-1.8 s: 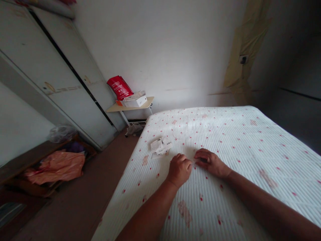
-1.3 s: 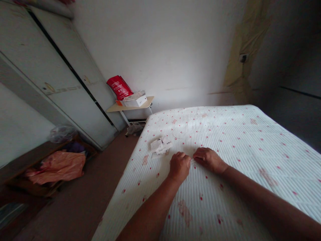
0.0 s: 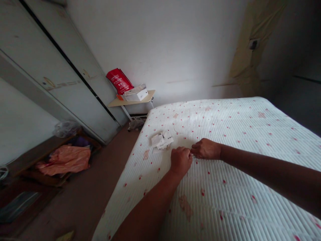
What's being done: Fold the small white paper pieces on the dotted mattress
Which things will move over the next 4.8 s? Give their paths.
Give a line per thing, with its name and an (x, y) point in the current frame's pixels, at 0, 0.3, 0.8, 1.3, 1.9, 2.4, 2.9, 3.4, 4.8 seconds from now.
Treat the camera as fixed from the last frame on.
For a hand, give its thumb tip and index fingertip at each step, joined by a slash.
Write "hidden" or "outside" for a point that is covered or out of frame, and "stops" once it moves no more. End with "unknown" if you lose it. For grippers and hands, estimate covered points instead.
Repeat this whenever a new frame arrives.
left hand: (189, 155)/(189, 156) (188, 157)/(191, 159) (188, 158)/(192, 159) (190, 158)/(192, 160) (191, 162)/(193, 161) stops
right hand: (194, 155)/(196, 155) (195, 154)/(196, 155) (195, 155)/(198, 156) (195, 156)/(198, 157) (203, 155)/(201, 159) (195, 154)/(196, 154) (197, 155)/(196, 153) (200, 153)/(199, 152) (203, 152)/(201, 152)

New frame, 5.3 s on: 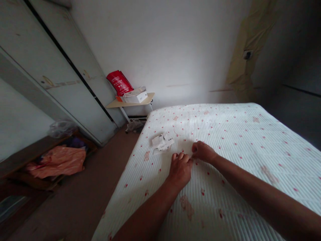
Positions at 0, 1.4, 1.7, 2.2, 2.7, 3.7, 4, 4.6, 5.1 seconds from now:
small folded white paper: (192, 158) (190, 157) (193, 155) (191, 157) (193, 157) (194, 155) (193, 156) (194, 148) (191, 152)
left hand: (191, 164)/(193, 163) (186, 159)/(186, 156) (184, 160)/(185, 157) (186, 160)/(191, 158) (189, 160)/(193, 160) (190, 159)/(190, 156) (187, 157)/(189, 157) (192, 154)/(192, 153) (190, 153)/(190, 155)
right hand: (195, 156)/(194, 153) (196, 156)/(196, 155) (202, 154)/(198, 153) (194, 154)/(196, 152) (197, 153)/(198, 150) (200, 155)/(197, 154) (200, 154)/(196, 149) (193, 150)/(195, 153) (192, 150)/(195, 153)

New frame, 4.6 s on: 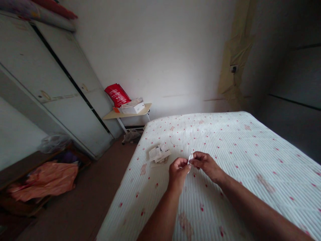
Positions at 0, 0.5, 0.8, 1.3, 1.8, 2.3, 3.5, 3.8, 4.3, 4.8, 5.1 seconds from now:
small folded white paper: (190, 159) (188, 163) (188, 165) (188, 169) (189, 167) (191, 169) (186, 160) (184, 160) (183, 159) (186, 163) (186, 162)
left hand: (189, 166)/(189, 164) (187, 165)/(187, 166) (187, 165)/(187, 166) (186, 165)/(188, 167) (186, 166)/(187, 167) (188, 164)/(188, 168) (186, 163)/(185, 163) (188, 163)/(187, 165) (183, 160)/(184, 162) stops

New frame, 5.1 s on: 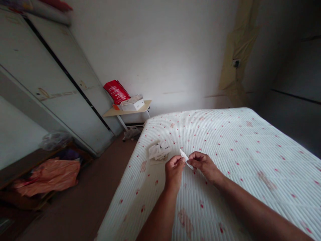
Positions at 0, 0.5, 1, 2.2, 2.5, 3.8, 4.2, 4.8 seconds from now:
small folded white paper: (186, 159) (187, 159) (185, 156) (184, 158) (186, 159) (186, 159) (187, 163) (189, 165)
left hand: (184, 159)/(186, 160) (185, 160)/(186, 159) (185, 159)/(185, 159) (186, 160)/(187, 161) (184, 159)/(185, 158) (186, 160)/(186, 160) (185, 160)/(185, 164) (188, 163)/(189, 166)
right hand: (188, 161)/(191, 163) (188, 158)/(189, 163) (188, 159)/(190, 163) (190, 161)/(187, 163) (189, 162)/(188, 157) (189, 160)/(191, 164) (188, 162)/(189, 165) (190, 162)/(191, 163)

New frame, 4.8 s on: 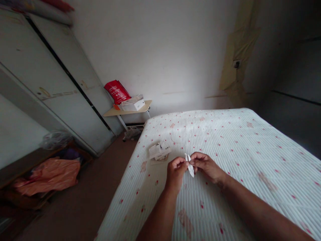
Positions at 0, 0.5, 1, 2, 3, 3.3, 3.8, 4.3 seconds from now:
small folded white paper: (190, 165) (189, 164) (190, 165) (189, 164) (184, 160) stops
left hand: (189, 163)/(189, 166) (187, 164)/(189, 166) (190, 163)/(189, 167) (189, 162)/(187, 166) (182, 159)/(180, 161) (182, 159)/(181, 162) (183, 160)/(183, 163) (184, 160)/(184, 163)
right hand: (191, 162)/(192, 163) (189, 161)/(191, 162) (191, 160)/(191, 162) (189, 165)/(190, 166) (191, 164)/(190, 163) (188, 167)/(187, 167) (188, 165)/(190, 167) (188, 167)/(185, 168)

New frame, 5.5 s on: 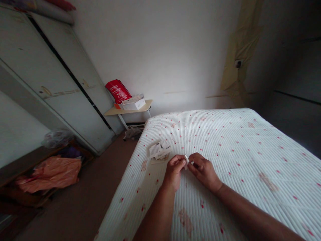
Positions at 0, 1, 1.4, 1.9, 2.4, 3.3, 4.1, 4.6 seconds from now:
left hand: (185, 161)/(186, 161) (189, 166)/(185, 163) (185, 167)/(185, 161) (182, 167)/(187, 162) (184, 164)/(183, 156) (182, 164)/(183, 157) (183, 161)/(180, 154) (182, 161)/(181, 154)
right hand: (190, 164)/(187, 164) (194, 163)/(191, 163) (194, 159)/(191, 155) (189, 164)/(191, 162) (190, 162)/(191, 163) (190, 163)/(189, 164) (192, 164)/(186, 162) (191, 165)/(185, 162)

